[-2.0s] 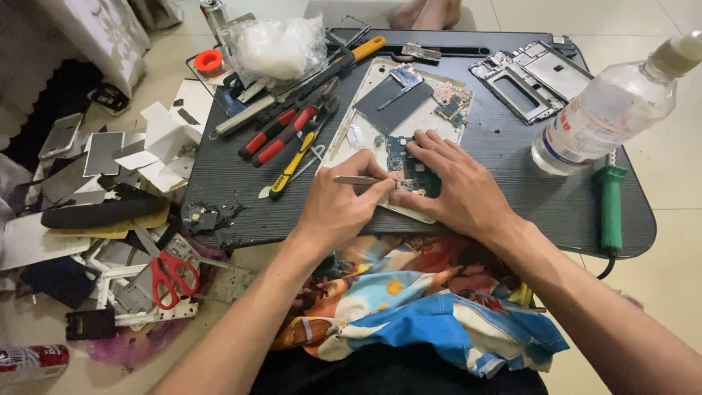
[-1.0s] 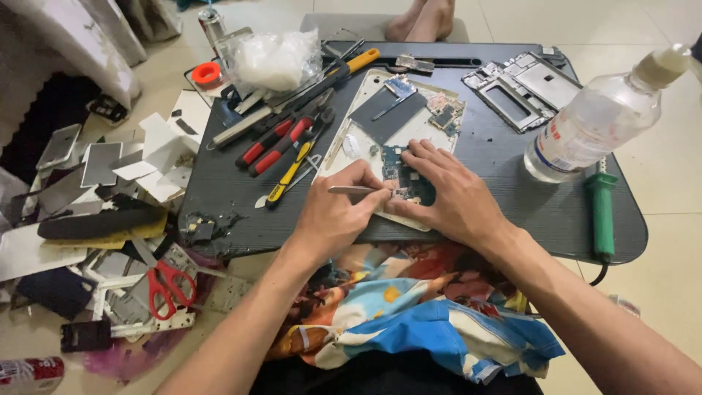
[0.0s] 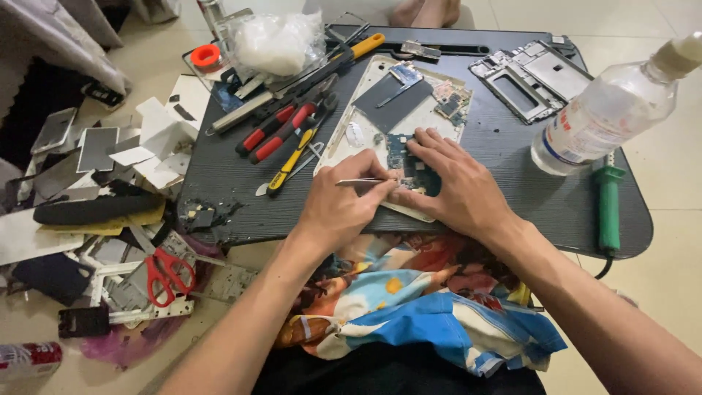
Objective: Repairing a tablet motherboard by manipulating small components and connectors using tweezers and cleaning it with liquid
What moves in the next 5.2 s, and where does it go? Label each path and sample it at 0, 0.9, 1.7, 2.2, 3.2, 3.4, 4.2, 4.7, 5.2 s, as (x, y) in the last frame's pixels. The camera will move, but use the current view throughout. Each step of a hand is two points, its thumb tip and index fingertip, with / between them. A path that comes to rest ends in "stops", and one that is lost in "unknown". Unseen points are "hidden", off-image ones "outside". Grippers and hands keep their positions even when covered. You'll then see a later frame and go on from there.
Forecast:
metal tweezers: (362, 182) (354, 178) (338, 143) (355, 142) (389, 142) (393, 142) (383, 151) stops
left hand: (395, 185)/(386, 184) (387, 182)/(372, 177) (375, 132)/(361, 156) (353, 136)/(343, 131) (406, 154)/(404, 150) (416, 148)/(411, 159) (389, 159)/(390, 160) stops
right hand: (392, 198)/(409, 142) (395, 193)/(409, 139) (404, 189)/(403, 143) (402, 185)/(410, 146) (417, 164)/(418, 155) (415, 165)/(419, 161) (395, 196)/(413, 145) stops

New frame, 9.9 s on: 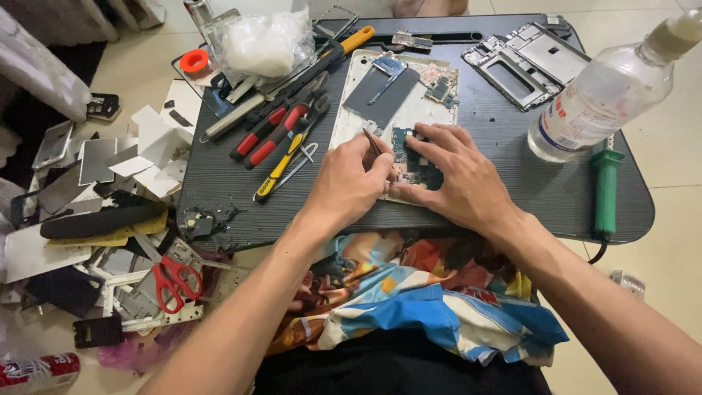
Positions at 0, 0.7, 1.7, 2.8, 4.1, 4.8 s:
metal tweezers: (376, 147) (374, 147) (384, 153) (382, 160) (345, 148) (346, 148)
blue-green tablet motherboard: (417, 161) (416, 161) (417, 161) (416, 162) (415, 155) (404, 173)
left hand: (390, 160)/(392, 166) (387, 158)/(393, 162) (392, 169)/(399, 160) (396, 176)/(394, 167) (364, 152)/(366, 153) (361, 153)/(366, 158)
right hand: (392, 191)/(408, 139) (390, 192)/(408, 138) (392, 192)/(409, 138) (393, 192)/(407, 138) (401, 166)/(420, 118) (385, 204)/(405, 131)

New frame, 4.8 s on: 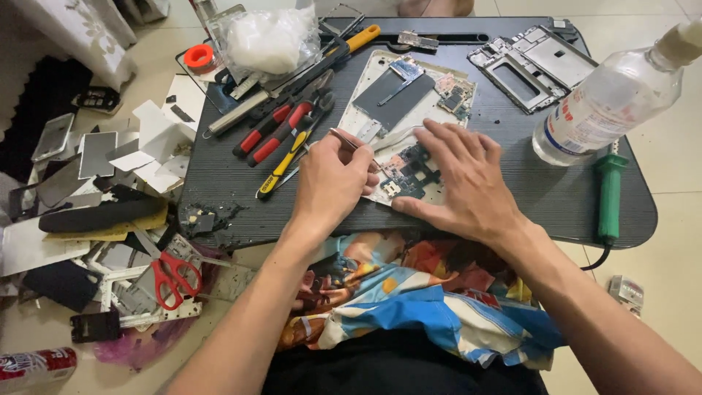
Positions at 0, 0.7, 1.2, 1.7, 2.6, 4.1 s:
blue-green tablet motherboard: (410, 173) (410, 176) (409, 177) (408, 177) (423, 172) (427, 167)
left hand: (368, 152)/(372, 157) (377, 155)/(377, 163) (375, 152)/(377, 159) (374, 153)/(376, 160) (362, 135)/(350, 162) (409, 146)/(409, 147)
right hand: (391, 204)/(412, 131) (392, 203)/(407, 145) (393, 202)/(406, 144) (392, 202)/(405, 145) (433, 153)/(437, 151) (443, 133)/(440, 166)

